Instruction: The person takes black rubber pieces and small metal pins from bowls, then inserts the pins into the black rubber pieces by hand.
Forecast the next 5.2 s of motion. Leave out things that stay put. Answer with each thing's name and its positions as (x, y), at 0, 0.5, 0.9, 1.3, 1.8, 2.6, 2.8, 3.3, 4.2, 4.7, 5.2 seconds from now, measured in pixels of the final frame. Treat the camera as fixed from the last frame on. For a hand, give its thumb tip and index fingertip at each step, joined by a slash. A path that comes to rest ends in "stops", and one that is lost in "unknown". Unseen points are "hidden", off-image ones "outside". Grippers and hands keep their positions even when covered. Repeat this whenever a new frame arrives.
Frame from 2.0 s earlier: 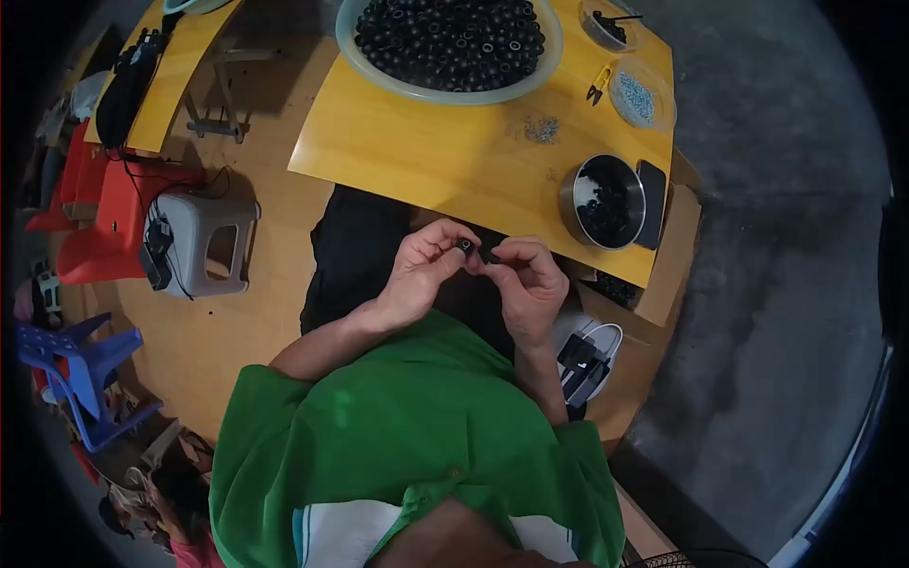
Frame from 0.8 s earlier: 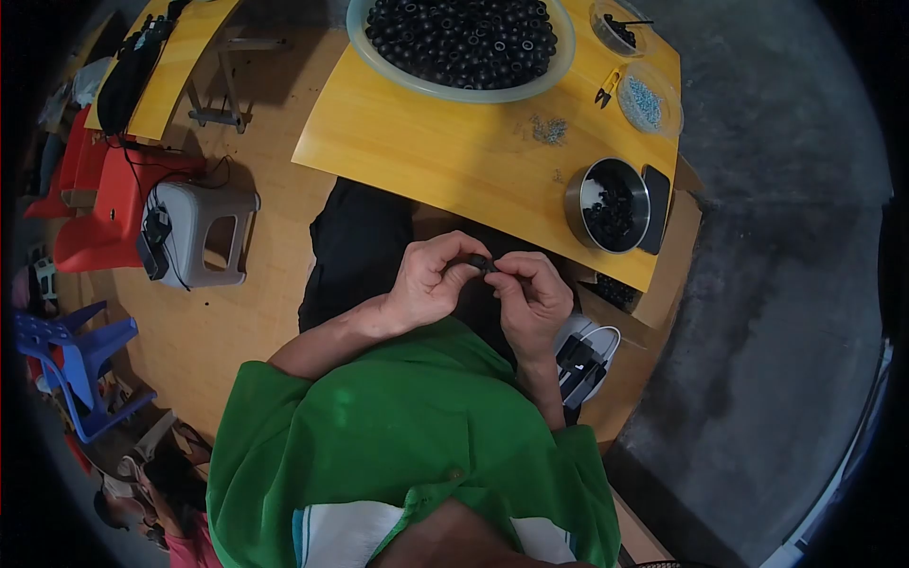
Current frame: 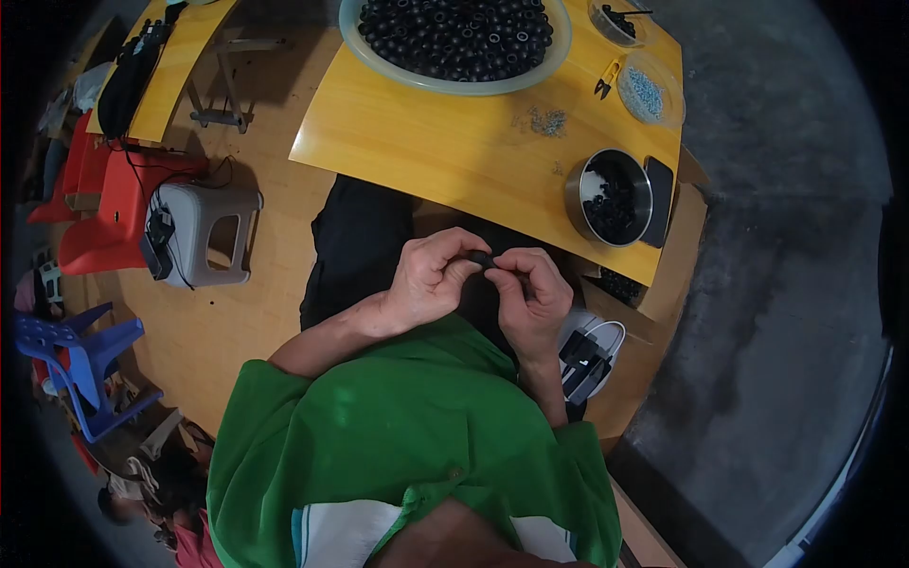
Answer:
black rounded rubber piece: (477, 257) (479, 262) (481, 266) (484, 269) (487, 278) (485, 293) (485, 300) (480, 301) (487, 288) (502, 331) (495, 291)
left hand: (472, 261)/(481, 252) (473, 265)/(481, 256) (473, 271)/(483, 260) (476, 271)/(487, 264) (486, 282)/(490, 276) (485, 292)/(491, 292) (487, 298)/(495, 291) (481, 303)/(495, 294) (496, 304)/(497, 285) (510, 354)/(527, 316) (491, 296)/(501, 283)
right hand: (496, 267)/(504, 265) (495, 270)/(502, 267) (496, 273)/(500, 271) (495, 272)/(500, 270) (499, 280)/(502, 283) (493, 296)/(499, 292) (503, 297)/(486, 296) (496, 295)/(468, 289) (510, 289)/(471, 277) (531, 339)/(477, 317) (526, 291)/(477, 290)

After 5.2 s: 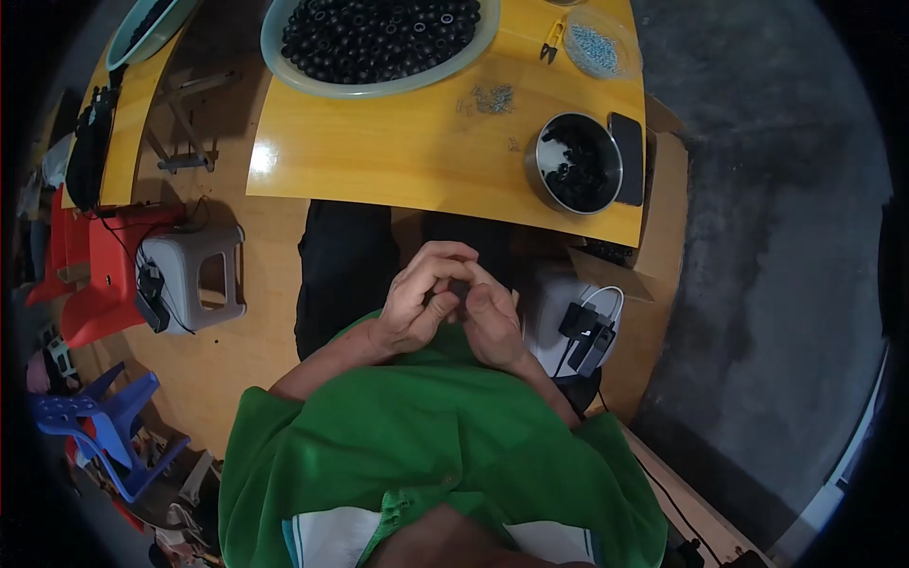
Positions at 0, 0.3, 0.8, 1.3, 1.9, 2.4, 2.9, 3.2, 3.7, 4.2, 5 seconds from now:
black rounded rubber piece: (457, 288) (481, 294) (484, 281) (656, 275) hidden hidden hidden hidden hidden hidden hidden
small metal pin: hidden hidden hidden hidden hidden hidden hidden (437, 191) (430, 202) (433, 212) hidden
left hand: (455, 293)/(463, 279) (484, 299)/(488, 290) (480, 288)/(488, 273) (457, 279)/(462, 262) (423, 248)/(426, 240) (432, 273)/(432, 264) (418, 245)/(418, 236) (433, 199)/(433, 187) (425, 204)/(421, 203) (428, 212)/(423, 211) (439, 145)/(438, 136)
right hand: (487, 284)/(440, 290) (507, 289)/(463, 292) (512, 274)/(467, 280) (663, 281)/(653, 269) (668, 241)/(675, 238) (500, 149)/(512, 127) (486, 151)/(485, 133) (447, 181)/(443, 171) (441, 196)/(438, 190) (456, 186)/(459, 183) (554, 173)/(555, 164)

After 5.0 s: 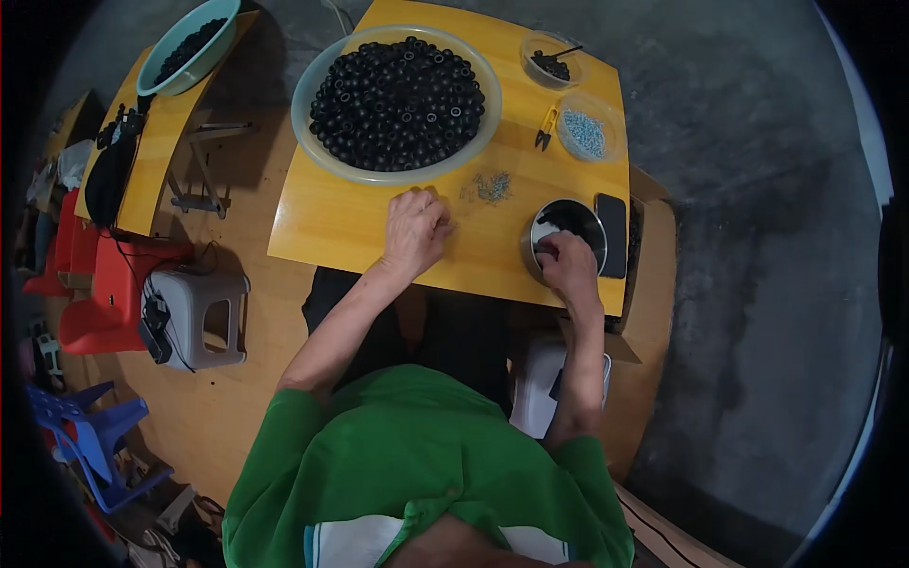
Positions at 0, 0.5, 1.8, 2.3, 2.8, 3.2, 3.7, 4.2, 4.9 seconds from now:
black rounded rubber piece: hidden hidden hidden hidden hidden (400, 148) (397, 282) (409, 321) (415, 336)
small metal pin: hidden hidden hidden hidden hidden hidden (427, 271) (416, 320) hidden
left hand: (445, 229)/(445, 221) (429, 251)/(424, 244) (375, 230)/(370, 224) (399, 147)/(411, 128) (400, 149)/(410, 136) (399, 161)/(397, 147) (399, 293)/(394, 278) (409, 332)/(409, 316) (412, 341)/(420, 332)
right hand: (544, 254)/(545, 245) (545, 243)/(541, 239) (473, 268)/(471, 257) (454, 211)/(459, 203) (452, 203)/(457, 203) (459, 200)/(463, 203) (431, 275)/(433, 270) (419, 324)/(421, 321) (420, 345)/(427, 339)

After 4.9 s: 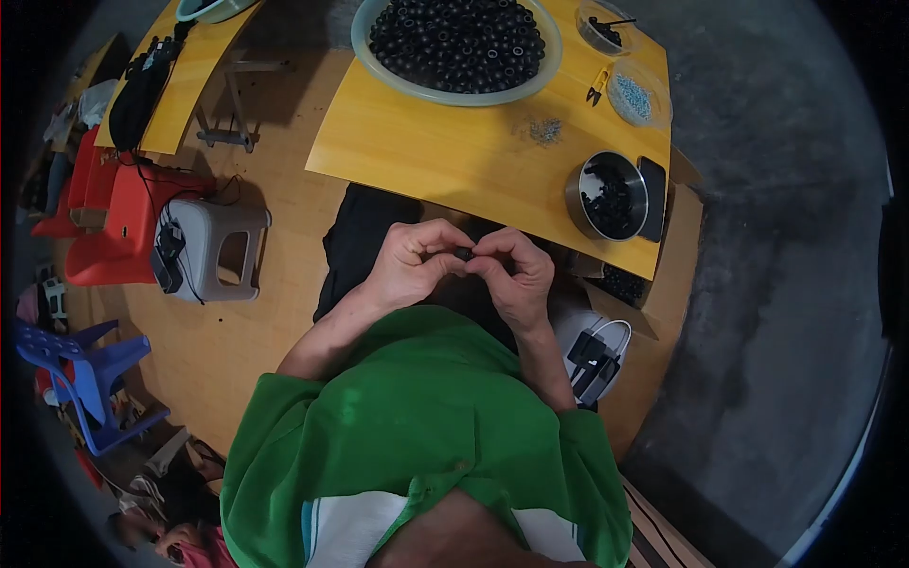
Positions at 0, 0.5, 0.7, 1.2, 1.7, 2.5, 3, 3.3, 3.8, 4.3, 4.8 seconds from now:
black rounded rubber piece: (463, 253) (464, 249) (462, 248) (448, 230) (454, 230) (461, 235) (467, 242) (473, 246) (474, 250) (480, 253) (481, 258)
small black insert: hidden hidden hidden (499, 239) (477, 247) (475, 252) (482, 251) (486, 251) (486, 254) (490, 257) (491, 261)
left hand: (459, 259)/(470, 248) (464, 255)/(470, 243) (464, 256)/(470, 244) (449, 233)/(454, 229) (457, 233)/(460, 230) (464, 242)/(467, 230) (470, 244)/(473, 236) (475, 251)/(477, 241) (476, 251)/(478, 245) (480, 255)/(479, 247) (483, 258)/(480, 252)
right hand: (468, 262)/(478, 256) (473, 255)/(476, 247) (478, 252)/(477, 244) (496, 241)/(491, 221) (485, 249)/(487, 225) (473, 252)/(481, 243) (484, 252)/(495, 245) (485, 251)/(498, 246) (488, 255)/(496, 249) (492, 259)/(502, 255) (495, 264)/(503, 258)

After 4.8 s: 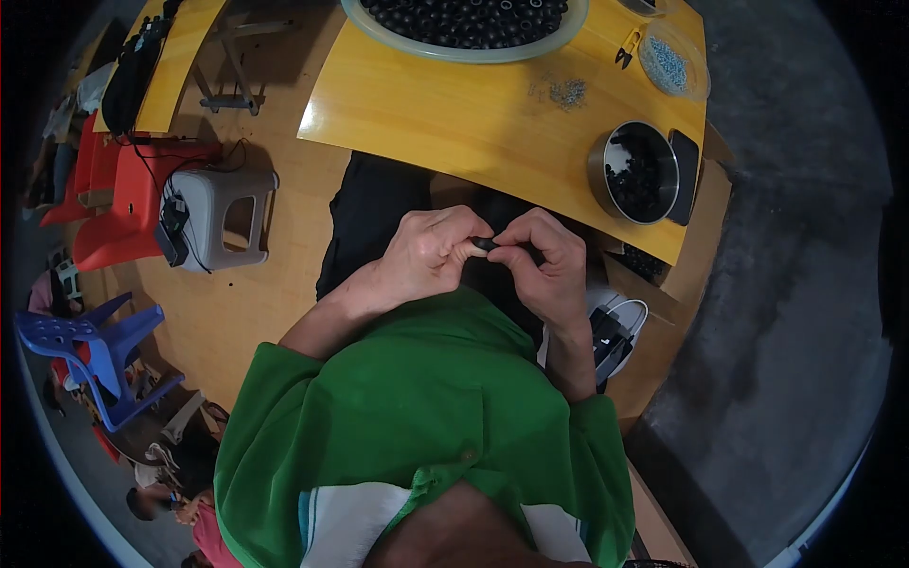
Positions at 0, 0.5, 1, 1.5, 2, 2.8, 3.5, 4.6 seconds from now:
black rounded rubber piece: (483, 243) (485, 241) (484, 240) (486, 248) (486, 250) (489, 265) (491, 281) (495, 285)
left hand: (486, 242)/(482, 236) (489, 239)/(487, 238) (486, 240)/(482, 234) (488, 247)/(483, 241) (493, 251)/(486, 246) (490, 261)/(489, 256) (501, 290)/(497, 277) (500, 288)/(496, 275)
right hand: (499, 250)/(508, 245) (499, 248)/(506, 245) (493, 245)/(504, 244) (495, 252)/(505, 251) (501, 252)/(506, 247) (494, 269)/(506, 270) (507, 276)/(504, 271) (499, 288)/(510, 285)

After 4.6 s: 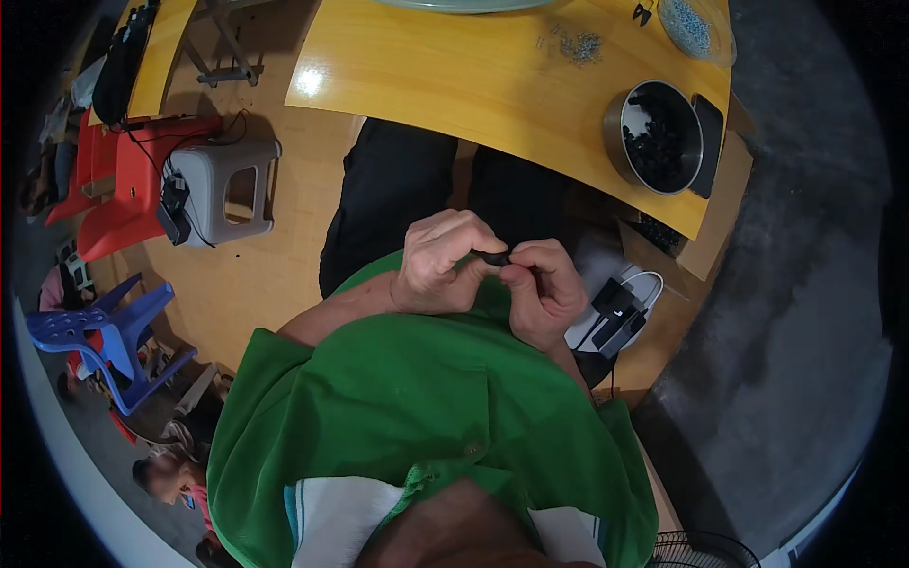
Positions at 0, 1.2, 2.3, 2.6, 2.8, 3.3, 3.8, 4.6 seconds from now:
black rounded rubber piece: (496, 258) (499, 269) (500, 274) (500, 270) (503, 275) (506, 275) (515, 285) (502, 258)
left hand: (501, 261)/(496, 248) (499, 269)/(499, 261) (499, 276)/(499, 267) (501, 276)/(499, 263) (497, 278)/(498, 270) (512, 281)/(507, 269) (522, 290)/(522, 276) (527, 291)/(534, 233)
right hand: (500, 262)/(512, 258) (513, 273)/(519, 269) (512, 278)/(516, 276) (510, 273)/(517, 271) (508, 277)/(515, 276) (513, 278)/(522, 279) (525, 284)/(501, 278) (510, 253)/(484, 234)

